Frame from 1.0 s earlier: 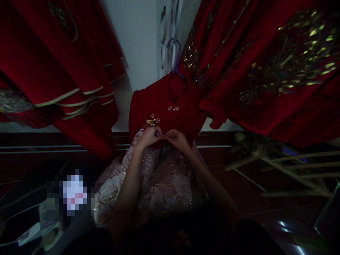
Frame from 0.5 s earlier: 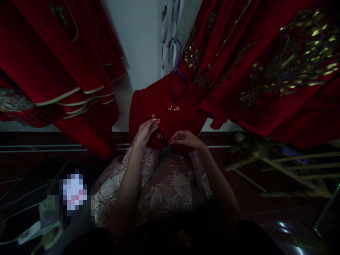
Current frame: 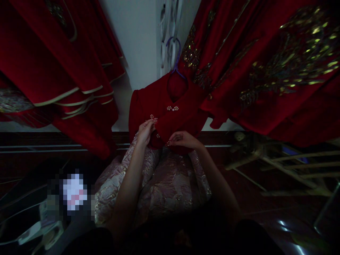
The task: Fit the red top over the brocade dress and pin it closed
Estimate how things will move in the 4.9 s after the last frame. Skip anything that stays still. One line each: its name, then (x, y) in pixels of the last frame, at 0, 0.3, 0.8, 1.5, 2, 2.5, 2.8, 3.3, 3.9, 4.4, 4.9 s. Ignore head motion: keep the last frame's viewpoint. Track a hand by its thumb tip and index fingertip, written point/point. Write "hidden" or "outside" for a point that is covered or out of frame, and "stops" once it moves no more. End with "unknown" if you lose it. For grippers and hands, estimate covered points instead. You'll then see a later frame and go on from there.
red top with jeweled clasps: (168, 115) (170, 115) (175, 116) (176, 116) (174, 90) (173, 93) (173, 95) (142, 124) stops
pink brocade dress: (162, 181) (162, 181) (162, 181) (162, 181) (162, 181) (162, 181) (162, 181) (170, 170) (168, 169) stops
left hand: (155, 121)/(156, 120) (165, 114)/(167, 114) (179, 111)/(177, 110) (173, 111)/(166, 114) (154, 87)/(151, 89) unknown
right hand: (170, 144)/(169, 141) (177, 148)/(175, 145) (185, 150)/(181, 147) (174, 91)/(180, 89) (203, 97)/(201, 96) unknown

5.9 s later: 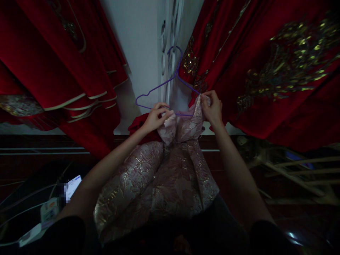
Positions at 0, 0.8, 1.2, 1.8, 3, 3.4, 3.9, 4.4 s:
red top with jeweled clasps: (138, 125) (138, 125) (138, 125) (138, 125) (138, 125) (148, 115) (137, 125) (156, 118)
left hand: (170, 113)/(169, 114) (133, 105)/(133, 105) (134, 100)/(135, 101) (133, 100)/(134, 101) (138, 96)/(137, 97) (154, 82)/(154, 87) (135, 99)/(133, 101) (171, 93)/(165, 99)

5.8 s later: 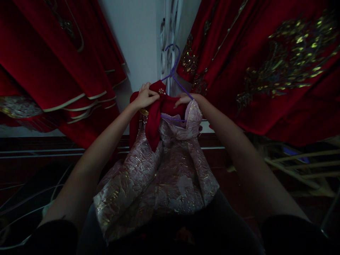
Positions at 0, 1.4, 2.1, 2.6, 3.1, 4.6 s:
red top with jeweled clasps: (158, 110) (175, 103) (173, 105) (170, 111) stops
left hand: (158, 96)/(156, 101) (164, 103)/(163, 102) (163, 105)/(163, 105) (173, 127)/(174, 130) (169, 119)/(164, 117) (173, 117)/(171, 118)
right hand: (172, 107)/(175, 103) (239, 102)/(235, 95) (203, 108)/(209, 107) (176, 109)/(178, 111) (173, 116)/(178, 112) (175, 114)/(178, 112)

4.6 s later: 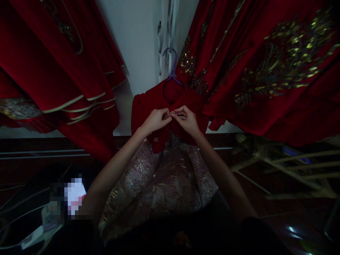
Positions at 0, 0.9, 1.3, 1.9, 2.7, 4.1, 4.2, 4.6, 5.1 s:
left hand: (171, 118)/(169, 118) (171, 115)/(168, 121) (183, 143)/(181, 140) (177, 121)/(177, 136) (160, 122)/(161, 123) (156, 123)/(153, 118) (156, 123)/(153, 117) (159, 125)/(157, 116) (159, 125)/(157, 115)
right hand: (172, 115)/(176, 113) (176, 131)/(178, 127) (190, 121)/(190, 124) (185, 112)/(188, 106) (162, 127)/(165, 124) (166, 127)/(167, 125) (165, 127)/(165, 125) (163, 129)/(161, 127) (163, 131)/(162, 128)

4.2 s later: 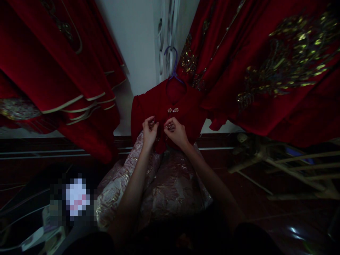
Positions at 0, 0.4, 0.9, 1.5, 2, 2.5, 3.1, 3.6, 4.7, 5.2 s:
right hand: (166, 128)/(166, 125) (164, 129)/(162, 127) (164, 131)/(163, 128) (171, 136)/(173, 130) (170, 140)/(170, 136) (169, 140)/(166, 136) (169, 135)/(167, 132) (158, 120)/(157, 120) (158, 121)/(158, 120) (159, 126)/(159, 123)

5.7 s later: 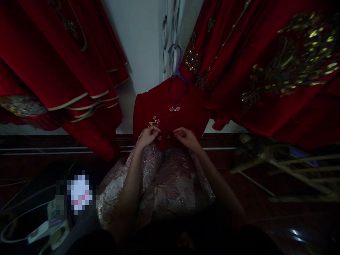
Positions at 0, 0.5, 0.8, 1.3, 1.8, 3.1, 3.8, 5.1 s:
left hand: (158, 132)/(160, 132) (161, 141)/(163, 136) (161, 137)/(161, 137) (162, 141)/(164, 140) (164, 141)/(166, 140) (164, 141)/(165, 140) (165, 141)/(164, 140) (163, 142)/(162, 140)
right hand: (176, 134)/(175, 132) (167, 142)/(170, 140) (167, 141)/(170, 140) (168, 140)/(170, 139) (168, 139)/(168, 137) (169, 138)/(169, 135) (168, 139)/(169, 134) (164, 146)/(163, 141)

